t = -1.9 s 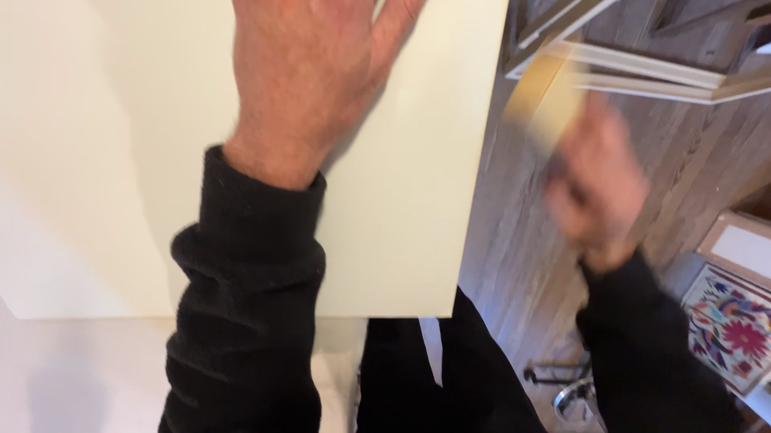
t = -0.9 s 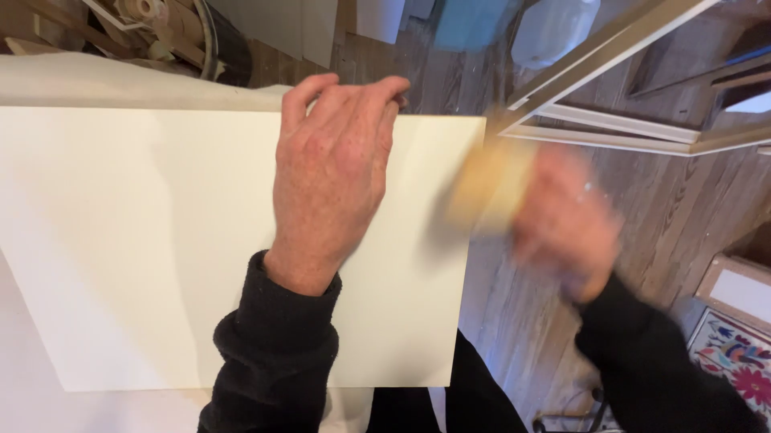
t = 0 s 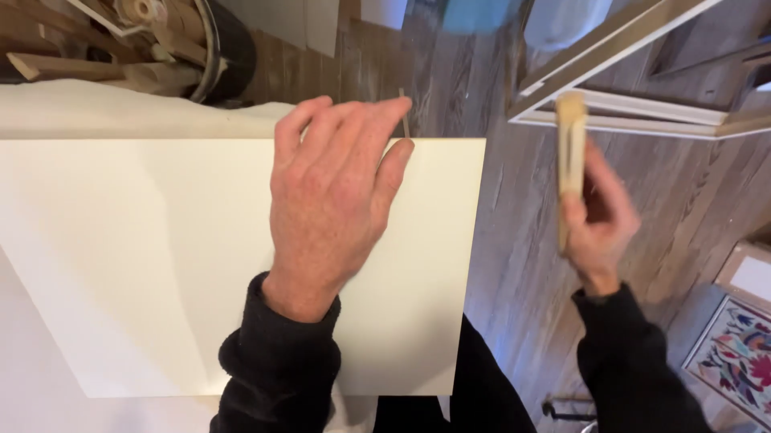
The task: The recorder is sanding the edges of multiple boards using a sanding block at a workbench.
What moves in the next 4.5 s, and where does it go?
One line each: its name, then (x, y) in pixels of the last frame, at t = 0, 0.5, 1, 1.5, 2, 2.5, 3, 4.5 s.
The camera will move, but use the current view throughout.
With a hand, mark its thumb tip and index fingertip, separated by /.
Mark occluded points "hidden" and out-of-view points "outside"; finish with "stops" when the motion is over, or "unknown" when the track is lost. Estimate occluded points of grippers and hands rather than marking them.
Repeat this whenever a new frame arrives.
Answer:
yellow sanding block: (571, 162) (588, 275) (558, 315) (571, 311) (475, 331) (399, 349) (470, 328) (544, 379)
thin board with one white and one tan face: (241, 262) (259, 304) (259, 304) (259, 304) (259, 304) (217, 313) (239, 318) (245, 362)
left hand: (407, 143)/(401, 101) (469, 252)/(435, 170) (211, 329)/(148, 321) outside (112, 215)/(30, 191) (114, 230)/(30, 218) (104, 230)/(14, 211) (106, 367)/(82, 343)
right hand: (570, 189)/(592, 151) (585, 292)/(603, 261) (581, 325)/(568, 264) (587, 323)/(575, 267) (503, 347)/(462, 268) (415, 368)/(423, 346) (468, 349)/(498, 311) (556, 408)/(512, 373)

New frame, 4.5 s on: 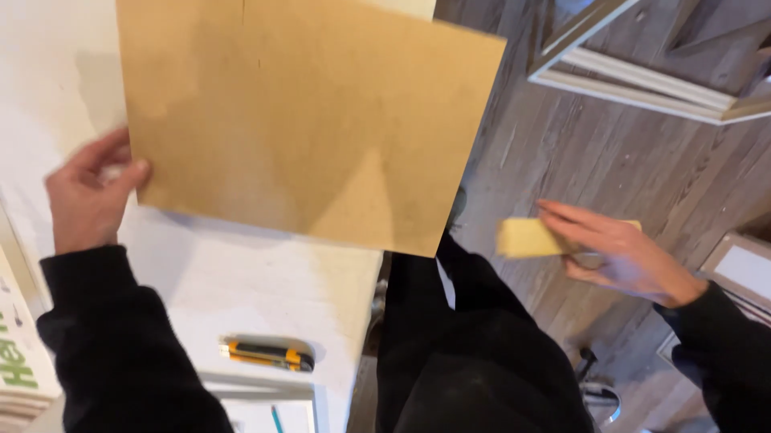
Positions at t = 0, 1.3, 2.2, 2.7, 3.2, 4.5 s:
yellow sanding block: (564, 238) (541, 186) (507, 147) (525, 97) (495, 147) (522, 150)
thin board with one white and one tan face: (301, 120) (328, 110) (317, 89) (312, 104) (291, 148) (347, 94)
left hand: (144, 170)/(126, 141) (308, 117)/(241, 55) (305, 125)/(237, 52) (258, 192)/(186, 187) (233, 219)/(237, 197) (330, 63)/(279, 17)
right hand: (569, 272)/(534, 228) (509, 194)/(498, 176) (493, 166)/(471, 148) (535, 94)/outside (492, 150)/(459, 54) (513, 179)/(510, 157)

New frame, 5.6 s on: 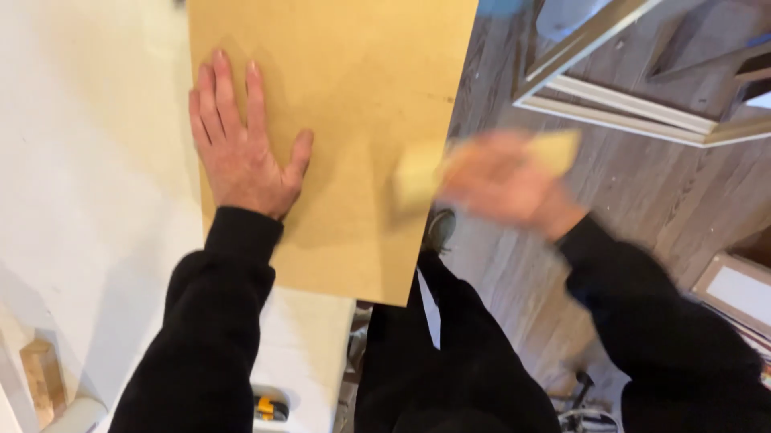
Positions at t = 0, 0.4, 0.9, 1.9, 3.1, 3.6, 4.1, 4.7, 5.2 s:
yellow sanding block: (485, 166) (482, 141) outside outside (506, 220) (522, 94) (534, 90) (473, 199) (462, 196)
thin board with one white and one tan face: (323, 135) (331, 115) (330, 112) (314, 121) (269, 106) (275, 104) (272, 105) (281, 98) (276, 94)
left hand: (310, 126)/(248, 56) (312, 121)/(251, 51) (315, 130)/(254, 56) (254, 185)/(160, 155) (265, 108)/(181, 35) (303, 108)/(220, 32) (301, 100)/(214, 34) (305, 108)/(223, 28) (309, 113)/(225, 26)
right hand: (470, 183)/(459, 170) (466, 155)/(444, 155) outside outside (493, 265)/(499, 230) (540, 166)/(519, 156) (518, 153)/(516, 136) (444, 249)/(423, 253) (564, 46)/(563, 19)

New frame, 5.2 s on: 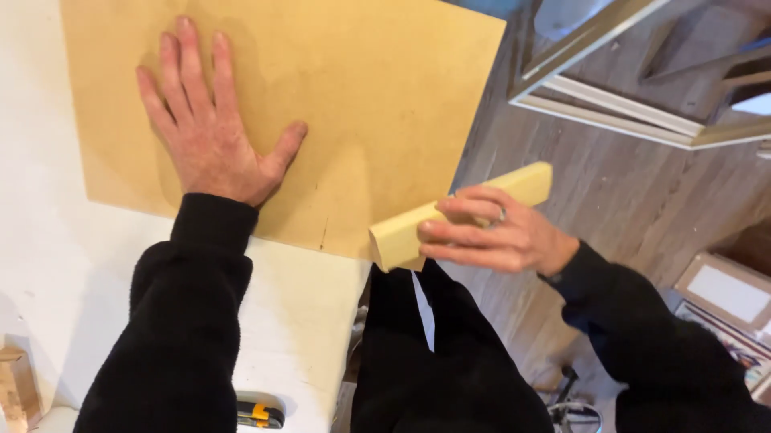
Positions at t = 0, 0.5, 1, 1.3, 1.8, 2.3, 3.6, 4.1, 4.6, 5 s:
yellow sanding block: (460, 216) (496, 113) outside (493, 149) (488, 136) (500, 85) (491, 106) (464, 190) (443, 255) (460, 189)
thin board with one white and one tan face: (271, 114) (263, 118) (264, 108) (258, 120) (264, 111) (267, 122) (266, 125) (261, 120) (257, 117) (256, 107)
left hand: (304, 133)/(219, 45) (298, 130)/(209, 40) (296, 129)/(207, 38) (360, 165)/(324, 68) (403, 194)/(395, 94) (401, 198)/(396, 100) (397, 201)/(392, 107) (398, 202)/(393, 107) (399, 201)/(392, 105) (396, 192)/(394, 104)
right hand: (563, 69)/(561, 43) (502, 125)/(498, 102) (544, 60)/(546, 36) (503, 146)/(526, 100) (473, 161)/(510, 120) (496, 95)/(533, 54) (481, 129)/(514, 90) (460, 186)/(495, 145) (446, 238)/(477, 195) (441, 219)/(467, 175)

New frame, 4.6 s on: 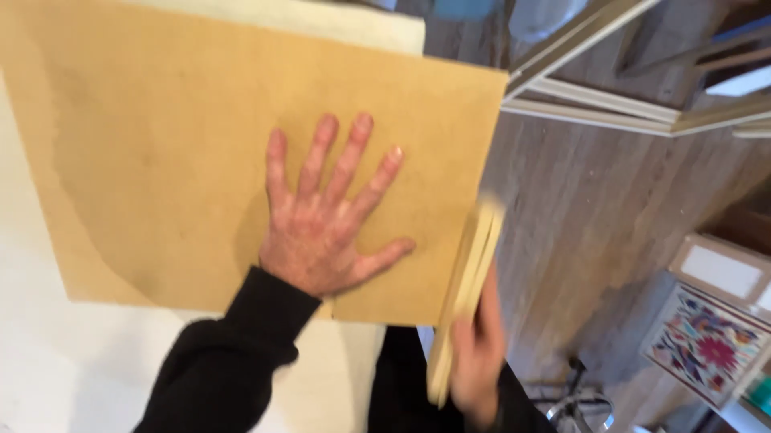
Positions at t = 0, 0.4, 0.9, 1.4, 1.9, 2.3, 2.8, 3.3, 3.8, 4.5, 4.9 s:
yellow sanding block: (465, 298) (477, 225) (446, 318) (646, 129) (532, 319) (491, 350) outside (457, 317) (433, 250) (419, 260) (410, 267)
thin board with one white and one tan face: (253, 174) (251, 164) (260, 179) (274, 184) (256, 227) (289, 230) (322, 226) (292, 244) (282, 215) (271, 213) (266, 204)
left hand: (413, 244)/(400, 147) (409, 235)/(403, 146) (398, 223)/(402, 147) (379, 240)/(360, 159) (92, 272)/outside (98, 208)/(10, 192) (378, 67)/(346, 19) (293, 296)/(247, 208) (373, 303)/(362, 215) (364, 294)/(356, 200) (361, 297)/(351, 207)
right hand: (467, 280)/(496, 230) (458, 258)/(484, 211) (444, 313)/(453, 258) (667, 136)/(670, 71) (579, 337)/(521, 262) (527, 384)/(471, 304) outside (470, 318)/(466, 265) (431, 274)/(455, 225) (410, 276)/(434, 232) (406, 276)/(429, 232)

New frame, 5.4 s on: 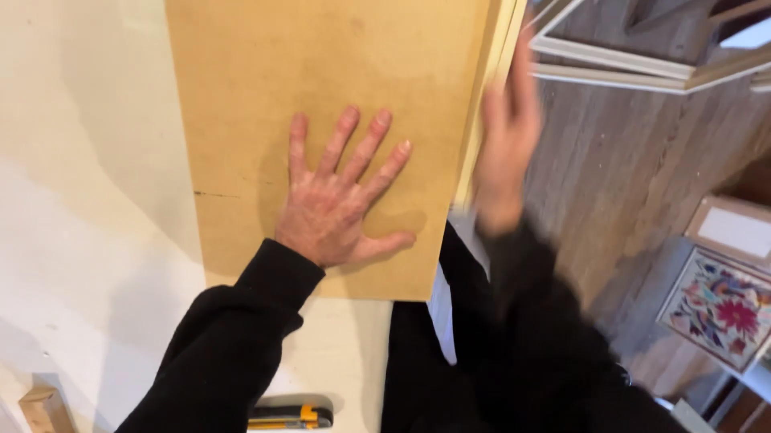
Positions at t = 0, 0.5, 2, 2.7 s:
yellow sanding block: (488, 84) (500, 21) (474, 154) (482, 109)
thin board with one white and one tan face: (325, 120) (337, 121) (329, 116) (331, 144)
right hand: (493, 95)/(509, 53) (518, 8)/outside (477, 133)/(502, 89) (483, 124)/(509, 78)

